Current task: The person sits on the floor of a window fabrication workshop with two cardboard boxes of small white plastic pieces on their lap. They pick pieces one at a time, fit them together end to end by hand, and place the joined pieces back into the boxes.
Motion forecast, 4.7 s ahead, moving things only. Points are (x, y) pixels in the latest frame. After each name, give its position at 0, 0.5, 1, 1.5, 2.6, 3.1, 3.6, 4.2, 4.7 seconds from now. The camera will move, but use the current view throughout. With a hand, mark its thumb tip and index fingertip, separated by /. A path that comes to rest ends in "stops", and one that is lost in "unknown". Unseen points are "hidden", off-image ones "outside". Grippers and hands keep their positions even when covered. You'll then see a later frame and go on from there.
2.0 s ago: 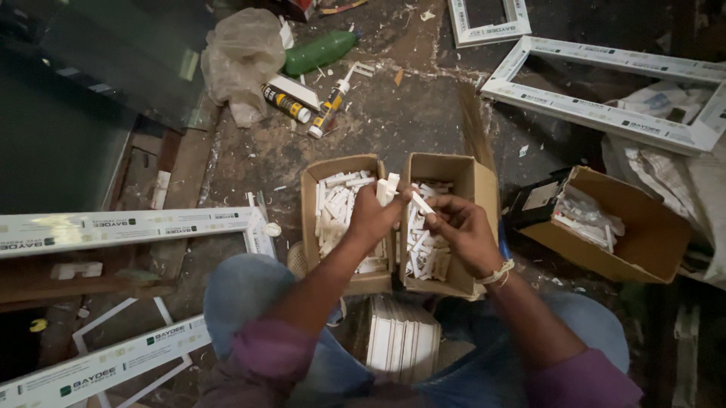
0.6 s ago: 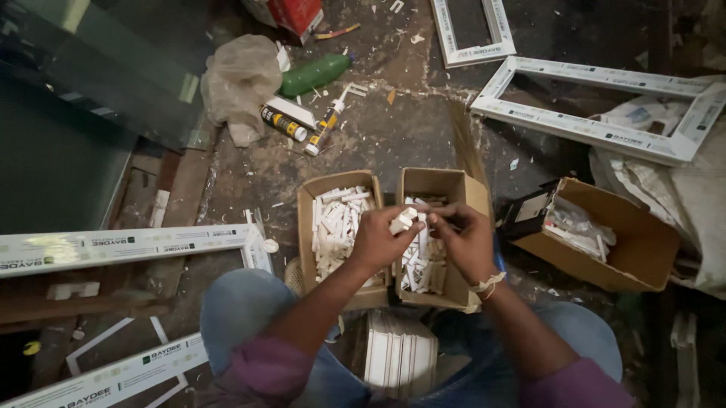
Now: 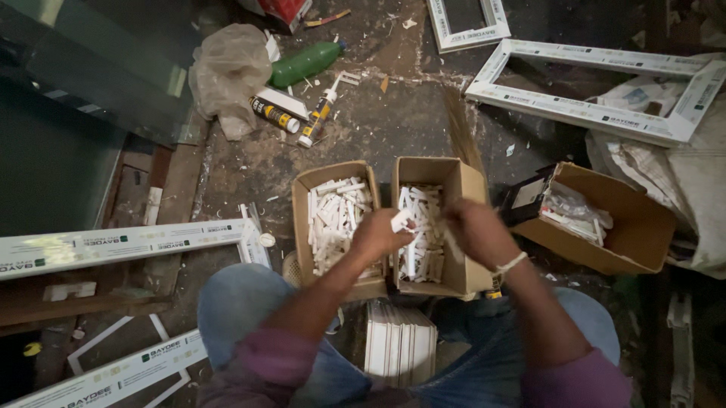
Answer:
bunch of white plastic pieces: (402, 221) (395, 211) (386, 205) (400, 192) (398, 205) (411, 202) (372, 201) (415, 204) (419, 208)
small white plastic piece: hidden hidden (425, 197) (418, 196) (375, 151) stops
left hand: (412, 232)/(409, 218) (407, 188)/(426, 186) (401, 183)/(418, 173) (424, 190)/(417, 182) (409, 188)/(414, 179) (433, 195)/(434, 193) (393, 178)/(388, 171) (428, 205)/(436, 191) (434, 211)/(435, 195)
right hand: (449, 220)/(444, 216) (445, 196)/(451, 196) (427, 209)/(428, 205) (420, 212)/(423, 202) (432, 204)/(445, 198) (417, 209)/(426, 204) (425, 229)/(435, 222) (423, 224)/(429, 209) (423, 223)/(425, 211)

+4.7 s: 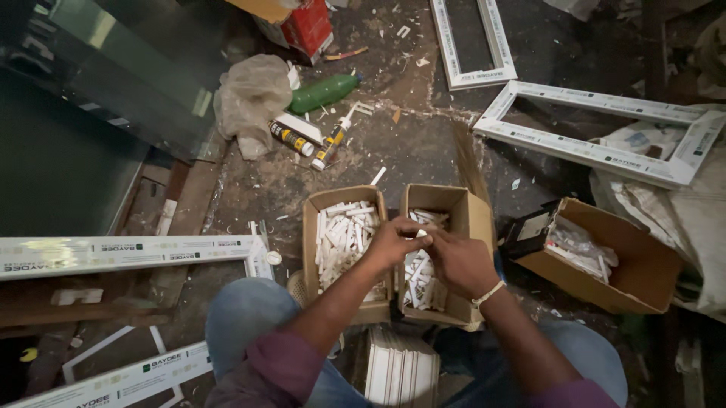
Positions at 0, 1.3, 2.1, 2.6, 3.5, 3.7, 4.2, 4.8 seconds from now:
small white plastic piece: (378, 176) (378, 176) (378, 176) (378, 176) (378, 176) (385, 182) (437, 226) hidden
bunch of white plastic pieces: hidden hidden hidden (454, 244) hidden hidden (533, 283) (447, 278)
left hand: (436, 237)/(437, 221) (378, 235)/(362, 216) (377, 213)/(354, 203) (448, 249)/(442, 236) (398, 184)/(398, 175) (395, 188)/(393, 177) (429, 261)/(435, 240) (470, 276)/(467, 277)
right hand: (425, 248)/(427, 236) (449, 243)/(472, 249) (510, 220)/(492, 224) (479, 238)/(445, 230) (550, 239)/(535, 241) (535, 240)/(521, 243) (559, 277)/(535, 282) (444, 293)/(450, 277)

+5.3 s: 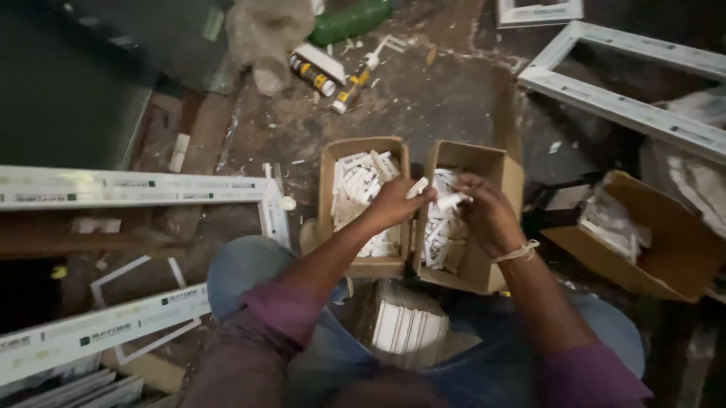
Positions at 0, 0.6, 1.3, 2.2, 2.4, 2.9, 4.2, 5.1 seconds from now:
bunch of white plastic pieces: (447, 201) (416, 181) (417, 186) (428, 198) (431, 195) (439, 199) (445, 197) (451, 198)
small white plastic piece: hidden (455, 190) (455, 185) (455, 212) (452, 211) (479, 200) hidden hidden
left hand: (445, 187)/(434, 188) (447, 200)/(436, 173) (447, 192)/(441, 164) (449, 210)/(458, 185) (446, 214)/(456, 187) (453, 208)/(440, 158) (443, 188)/(451, 171) (449, 205)/(452, 183)
right hand: (457, 178)/(452, 172) (463, 192)/(466, 185) (468, 195)/(473, 186) (461, 204)/(459, 195) (459, 203)/(459, 201) (498, 186)/(496, 185) (448, 211)/(453, 206) (451, 213)/(458, 204)

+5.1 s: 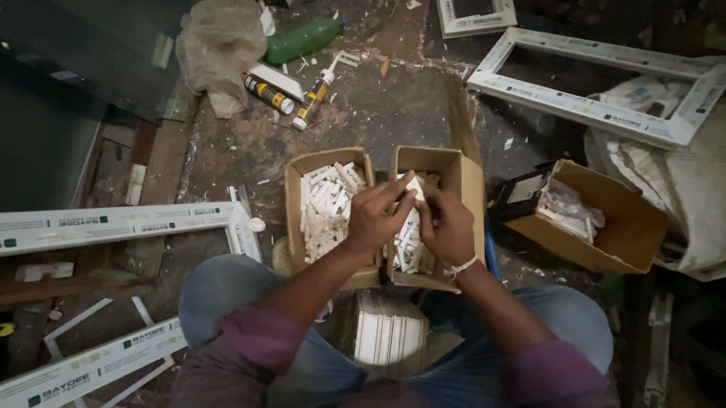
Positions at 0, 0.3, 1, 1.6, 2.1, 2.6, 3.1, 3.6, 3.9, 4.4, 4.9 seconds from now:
bunch of white plastic pieces: hidden hidden hidden hidden hidden (364, 207) (391, 202) (362, 184) (376, 182) (374, 189) (367, 179)
small white plastic piece: hidden hidden hidden hidden hidden hidden hidden (412, 170) (398, 182) stops
left hand: (413, 194)/(413, 172) (414, 196)/(425, 175) (395, 182)/(391, 155) (352, 201)/(349, 183) (353, 194)/(348, 187) (378, 198)/(368, 219) (406, 213)/(403, 192) (362, 162)/(370, 165) (393, 175)/(401, 176) (402, 184)/(393, 177) (397, 183)/(393, 174)
right hand: (417, 204)/(422, 194) (414, 197)/(416, 196) (430, 205)/(447, 196) (412, 207)/(426, 205) (408, 202)/(419, 200) (383, 210)/(385, 192) (389, 206)/(393, 187) (419, 183)/(430, 173) (403, 201)/(411, 195) (401, 199)/(406, 184) (403, 196)/(407, 186)

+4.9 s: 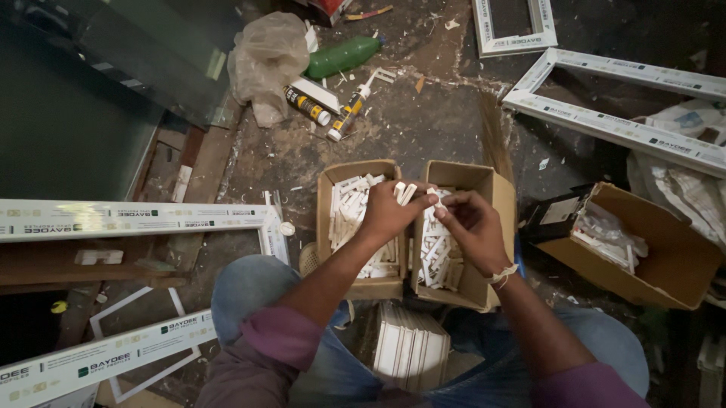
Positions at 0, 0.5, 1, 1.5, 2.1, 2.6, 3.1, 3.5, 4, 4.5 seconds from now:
bunch of white plastic pieces: (404, 193) (414, 207) (413, 204) (409, 198) (404, 202) (405, 198) (407, 203) (403, 199) (417, 211) (382, 191)
small white plastic piece: (436, 199) (440, 201) (446, 203) (477, 199) hidden hidden hidden hidden hidden hidden
small white plastic piece: hidden hidden hidden hidden (429, 213) (437, 211) (438, 207) (445, 212) (445, 206) (486, 202)
left hand: (434, 198)/(429, 189) (434, 203)/(429, 196) (434, 205)/(434, 190) (438, 194)/(435, 170) (435, 198)/(444, 187) (431, 207)/(442, 197) (436, 212)/(444, 196) (437, 207)/(441, 192) (442, 208)/(445, 197) (416, 184)/(417, 174)
right hand: (439, 211)/(443, 202) (440, 210)/(445, 198) (456, 196)/(454, 196) (498, 180)/(501, 176) (439, 211)/(433, 204) (442, 218)/(433, 206) (445, 220)/(437, 212) (455, 211)/(451, 213) (446, 208)/(441, 206) (502, 180)/(495, 184)

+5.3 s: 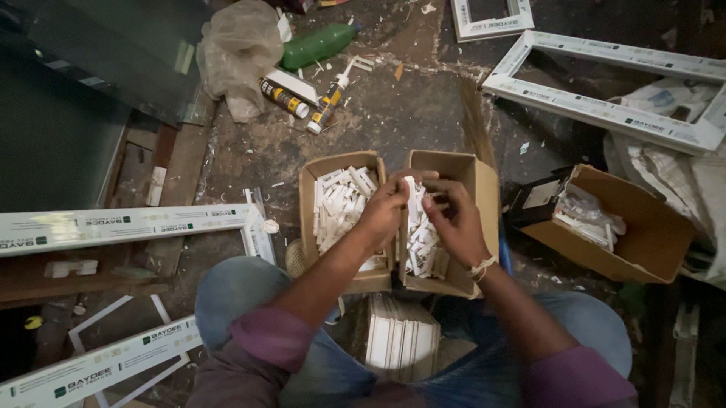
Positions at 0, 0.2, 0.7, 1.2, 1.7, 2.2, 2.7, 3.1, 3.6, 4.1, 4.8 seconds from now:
bunch of white plastic pieces: (412, 195) (418, 203) (419, 200) (425, 204) (420, 205) hidden hidden hidden hidden hidden hidden
bunch of white plastic pieces: hidden hidden hidden hidden hidden hidden hidden hidden hidden (395, 225) (403, 204)
left hand: (408, 172)/(431, 172) (417, 182)/(439, 178) (421, 193)/(442, 194) (431, 197)/(453, 189) (427, 197)/(428, 183) (406, 180)/(394, 167) (358, 224)/(326, 182) (343, 219)/(325, 197) (350, 216)/(339, 209) (401, 223)/(399, 212) (411, 217)/(388, 173)
right hand: (424, 202)/(425, 190) (429, 201)/(419, 199) (430, 207)/(420, 207) (435, 203)/(431, 199) (505, 164)/(501, 168) (468, 191)/(481, 189) (456, 200)/(475, 196) (421, 203)/(440, 196) (398, 201)/(434, 174) (387, 250)/(392, 201) (392, 227)/(385, 213)

